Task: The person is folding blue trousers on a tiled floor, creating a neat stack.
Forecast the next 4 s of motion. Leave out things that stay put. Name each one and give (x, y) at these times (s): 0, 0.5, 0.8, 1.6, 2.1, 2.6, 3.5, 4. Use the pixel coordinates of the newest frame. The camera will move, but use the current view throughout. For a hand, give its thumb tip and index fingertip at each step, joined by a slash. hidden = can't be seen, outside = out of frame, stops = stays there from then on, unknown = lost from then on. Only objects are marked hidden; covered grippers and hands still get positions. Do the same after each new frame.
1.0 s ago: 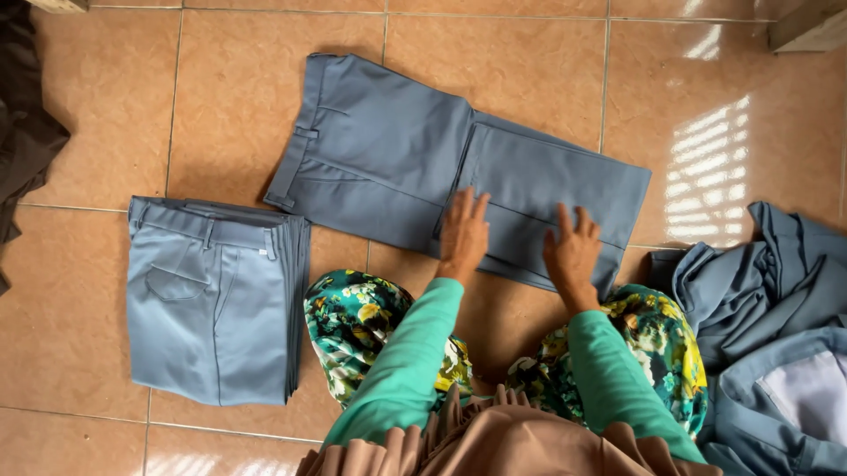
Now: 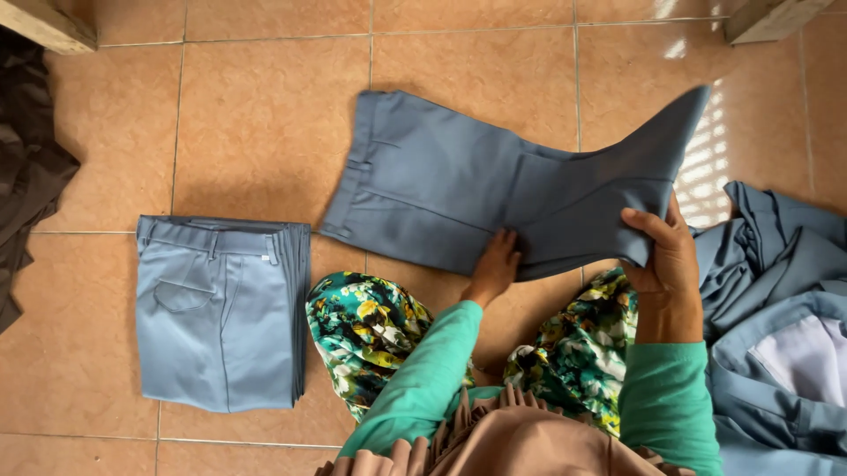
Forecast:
blue trousers: (510, 192) (498, 210) (496, 215) (491, 219) (405, 240) (478, 205) (474, 227) (184, 296)
left hand: (518, 252)/(513, 232) (401, 202)/(407, 211) (416, 232)/(410, 230) (443, 255)/(437, 257) (421, 226)/(401, 218) (466, 284)/(475, 310) (412, 249)/(401, 238) (185, 377)/(156, 373)
right hand: (623, 211)/(638, 173) (459, 254)/(463, 217) (538, 268)/(551, 235) (512, 308)/(525, 254) (473, 291)/(479, 301) (500, 288)/(508, 267) (551, 194)/(561, 196) (246, 199)/(257, 166)

